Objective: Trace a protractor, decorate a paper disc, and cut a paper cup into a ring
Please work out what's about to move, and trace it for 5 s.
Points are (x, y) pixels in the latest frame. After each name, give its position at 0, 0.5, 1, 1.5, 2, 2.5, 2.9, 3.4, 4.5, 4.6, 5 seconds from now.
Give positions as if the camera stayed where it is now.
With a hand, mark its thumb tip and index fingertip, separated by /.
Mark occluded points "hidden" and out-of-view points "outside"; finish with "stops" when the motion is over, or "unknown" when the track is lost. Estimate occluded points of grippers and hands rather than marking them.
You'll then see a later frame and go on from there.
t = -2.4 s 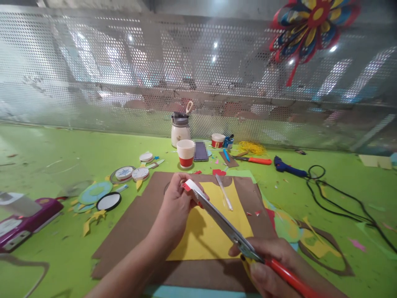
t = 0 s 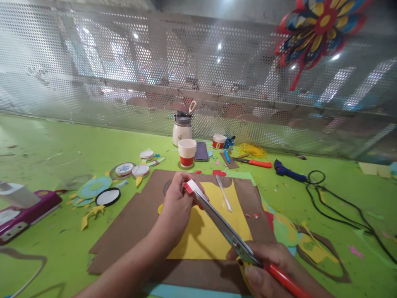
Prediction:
shallow red and white paper cup base: (192, 189) (193, 190) (196, 192) (224, 223) (223, 223) (221, 237) (221, 245) (224, 243) (216, 183) (214, 182) (210, 178)
large scissors with red and yellow handles: hidden hidden (256, 234) (253, 217) (260, 206) (270, 206) (262, 228) (264, 228) (260, 203) (256, 203) (255, 211)
left hand: (200, 186)/(195, 185) (199, 188)/(194, 185) (199, 189)/(196, 185) (225, 220)/(229, 219) (227, 224)/(229, 223) (232, 241)/(235, 244) (232, 247)/(231, 250) (235, 229)/(236, 244) (218, 190)/(216, 176) (215, 187)/(216, 176) (210, 183)/(207, 167)

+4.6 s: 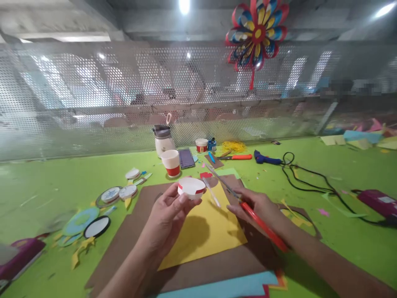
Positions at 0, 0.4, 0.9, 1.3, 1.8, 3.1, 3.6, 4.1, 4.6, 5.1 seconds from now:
large scissors with red and yellow handles: (237, 196) (238, 203) (235, 191) (237, 210) (231, 223) stops
left hand: (191, 192)/(194, 182) (187, 190)/(186, 175) (193, 191)/(179, 172) (196, 193)/(179, 178) (199, 195)/(186, 175) (189, 188)/(193, 181) stops
right hand: (227, 209)/(227, 195) (230, 210)/(226, 195) (236, 199)/(230, 203) (227, 219)/(223, 209) (224, 239)/(220, 229) (229, 232)/(220, 230) (228, 232)/(221, 231) (229, 231)/(222, 233) (228, 228)/(221, 234) (230, 227)/(219, 232)

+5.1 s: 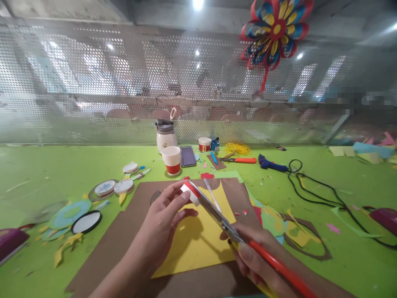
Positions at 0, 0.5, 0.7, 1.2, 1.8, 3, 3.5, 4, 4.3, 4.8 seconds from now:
right hand: (237, 241)/(220, 241) (237, 242)/(220, 246) (237, 239)/(220, 244) (240, 239)/(221, 242) (237, 240)/(220, 244) (235, 243)/(220, 249) (235, 244)/(220, 251) stops

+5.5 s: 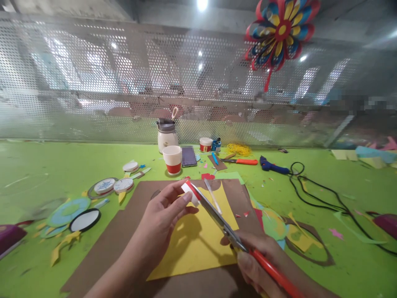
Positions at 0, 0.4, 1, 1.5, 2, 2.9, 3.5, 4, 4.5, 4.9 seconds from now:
left hand: (193, 191)/(194, 183) (194, 192)/(194, 182) (190, 186)/(192, 180) (191, 189)/(190, 189) stops
right hand: (234, 253)/(225, 260) (239, 255)/(221, 253) (232, 255)/(221, 250) (232, 255)/(220, 253) (233, 254)/(220, 251) (232, 253)/(222, 253) (234, 257)/(221, 254) (233, 261)/(221, 251) (233, 257)/(222, 244) (244, 261)/(223, 243)

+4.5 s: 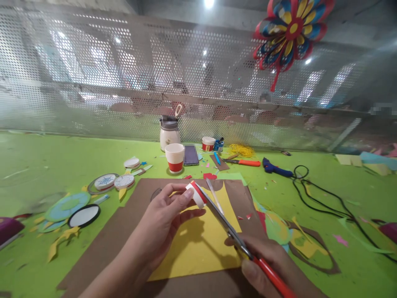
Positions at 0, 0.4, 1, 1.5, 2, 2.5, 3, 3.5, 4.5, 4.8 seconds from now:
large scissors with red and yellow handles: (240, 243) (246, 244) (250, 246) (249, 245) (249, 247) stops
left hand: (195, 187)/(195, 190) (196, 190)/(193, 188) (198, 190)/(193, 184) (200, 192)/(192, 185) (199, 192)/(192, 185) (200, 193)/(192, 186) (201, 195)/(192, 186) (202, 194)/(194, 184) (197, 190)/(190, 187) (199, 190)/(191, 187)
right hand: (237, 261)/(224, 246) (251, 267)/(226, 246) (240, 268)/(228, 249) (238, 267)/(231, 252) (238, 269)/(230, 253) (240, 266)/(229, 249) (241, 267)/(226, 244) (241, 269)/(231, 257) (236, 271)/(229, 254) (236, 268)/(229, 255)

